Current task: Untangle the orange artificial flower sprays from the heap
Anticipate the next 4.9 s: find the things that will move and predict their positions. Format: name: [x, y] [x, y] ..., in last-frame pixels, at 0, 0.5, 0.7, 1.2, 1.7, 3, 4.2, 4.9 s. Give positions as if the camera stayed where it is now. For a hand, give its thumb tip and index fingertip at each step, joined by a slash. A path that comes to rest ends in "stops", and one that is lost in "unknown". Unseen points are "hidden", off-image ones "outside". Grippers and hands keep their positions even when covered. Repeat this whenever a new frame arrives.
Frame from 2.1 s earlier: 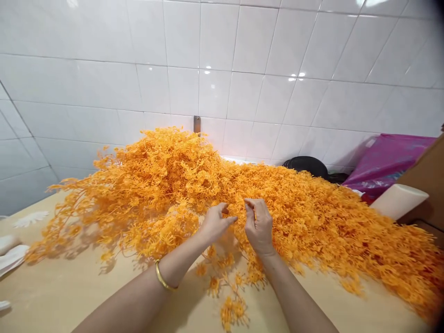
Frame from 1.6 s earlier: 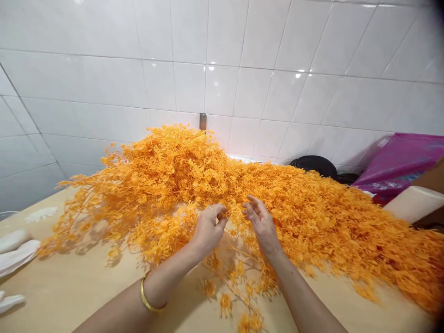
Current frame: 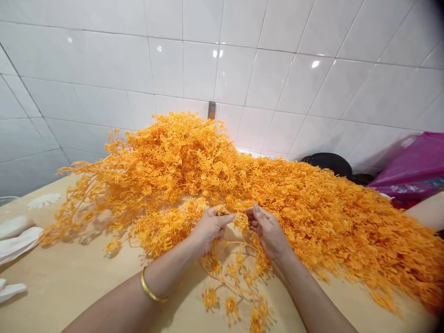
orange artificial flower spray: [237, 266] [239, 271] [242, 272] [243, 280] [240, 284] [240, 279] [240, 273] [237, 271]
left hand: [238, 215]/[229, 219] [246, 223]/[243, 229] [251, 222]/[248, 225] [253, 238]/[245, 239] [249, 240]/[242, 244] [247, 220]/[241, 227] [233, 209]/[227, 218] [231, 209]/[223, 217]
right hand: [255, 207]/[245, 215] [249, 211]/[248, 219] [256, 205]/[255, 215] [253, 209]/[247, 205] [260, 205]/[258, 211] [250, 209]/[259, 225] [239, 214]/[239, 216] [257, 204]/[252, 202]

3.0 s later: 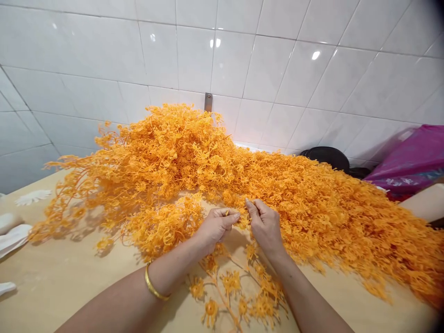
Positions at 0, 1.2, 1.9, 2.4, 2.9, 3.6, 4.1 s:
orange artificial flower spray: [237, 273] [237, 267] [235, 265] [235, 269] [236, 269] [231, 259] [236, 258]
left hand: [244, 214]/[238, 221] [230, 204]/[224, 213] [228, 204]/[220, 212] [237, 208]/[230, 217] [241, 203]/[235, 213] [220, 198]/[219, 203] [237, 212]/[236, 208]
right hand: [248, 203]/[257, 219] [236, 208]/[236, 210] [255, 198]/[249, 196] [239, 206]/[246, 219] [248, 198]/[251, 211] [237, 209]/[236, 213] [249, 203]/[248, 211]

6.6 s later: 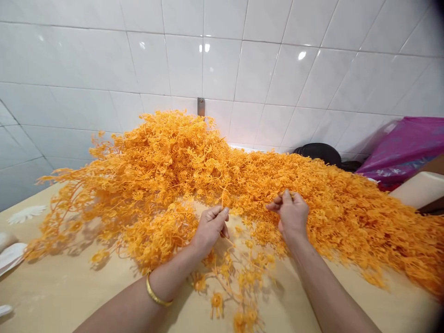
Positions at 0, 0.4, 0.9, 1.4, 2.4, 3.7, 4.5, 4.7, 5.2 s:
orange artificial flower spray: [232, 268] [237, 262] [232, 266] [234, 261] [268, 212] [268, 220] [321, 151] [329, 165] [285, 204]
orange artificial flower spray: hidden hidden hidden hidden [149, 244] [158, 246] [120, 270] [122, 257] [113, 273]
left hand: [233, 208]/[228, 222] [228, 204]/[226, 216] [233, 208]/[227, 224] [232, 199]/[231, 205] [165, 215]/[166, 213] [233, 240]/[250, 229] [165, 198]/[173, 183] [150, 200]/[147, 191] [305, 317]/[313, 331]
right hand: [278, 189]/[275, 198] [235, 210]/[235, 206] [279, 189]/[275, 201] [236, 214]/[235, 217] [320, 187]/[312, 194] [294, 188]/[287, 195] [355, 119]/[352, 133] [366, 127]/[369, 141] [296, 163]/[290, 175]

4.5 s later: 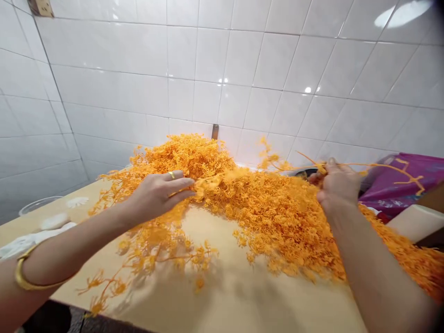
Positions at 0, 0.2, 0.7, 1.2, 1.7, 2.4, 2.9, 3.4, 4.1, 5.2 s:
orange artificial flower spray: [305, 176] [311, 187] [273, 211] [248, 226] [236, 229] [236, 233] [234, 240] [232, 240] [237, 240] [236, 232]
orange artificial flower spray: [153, 242] [145, 242] [141, 249] stops
left hand: [191, 195]/[196, 186] [173, 199]/[171, 193] [275, 279]/[286, 304] [230, 201]/[238, 206] [227, 200]/[231, 207] [216, 208]/[218, 205] [235, 221]/[233, 221] [229, 216]/[225, 216] [238, 232]/[235, 224] [241, 220]/[236, 224]
right hand: [327, 156]/[325, 165] [335, 162]/[336, 172] [280, 182]/[278, 190] [250, 207]/[245, 213] [233, 215]/[235, 214] [242, 214]/[242, 218] [231, 223]/[232, 221] [234, 222]/[234, 221] [233, 220]/[233, 220] [242, 212]/[242, 218]

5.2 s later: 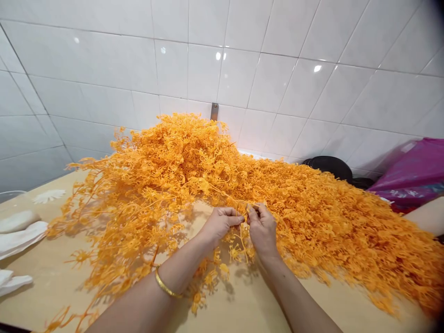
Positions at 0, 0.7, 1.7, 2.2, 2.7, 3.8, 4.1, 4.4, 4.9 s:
orange artificial flower spray: [241, 231] [243, 227] [233, 207] [231, 209] [234, 215] [231, 208] [239, 220] [241, 221] [245, 220]
left hand: [247, 219]/[241, 223] [238, 214]/[233, 218] [223, 204]/[219, 207] [226, 206]/[224, 207] [230, 211]/[227, 211] [225, 204]/[219, 206] [238, 214]/[230, 215] [239, 216]/[236, 223] [248, 216]/[245, 221]
right hand: [249, 207]/[248, 214] [242, 220]/[240, 221] [271, 199]/[269, 195] [228, 222]/[229, 218] [236, 235]/[237, 245] [247, 223]/[241, 210] [243, 217]/[244, 221] [244, 219]/[245, 224] [255, 203]/[253, 210]

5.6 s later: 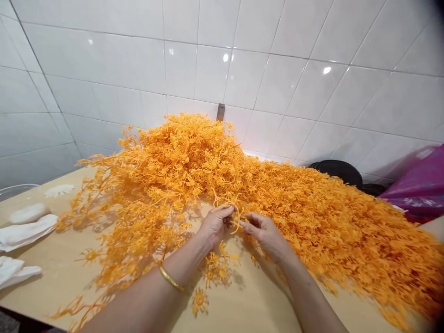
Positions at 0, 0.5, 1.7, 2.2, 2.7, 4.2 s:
orange artificial flower spray: [232, 217] [230, 225] [244, 228] [238, 225] [235, 234] [244, 217]
right hand: [239, 223]/[239, 224] [235, 243]/[241, 253] [291, 203]/[287, 208] [258, 210]/[253, 208] [230, 219]/[227, 213] [256, 209]/[255, 192]

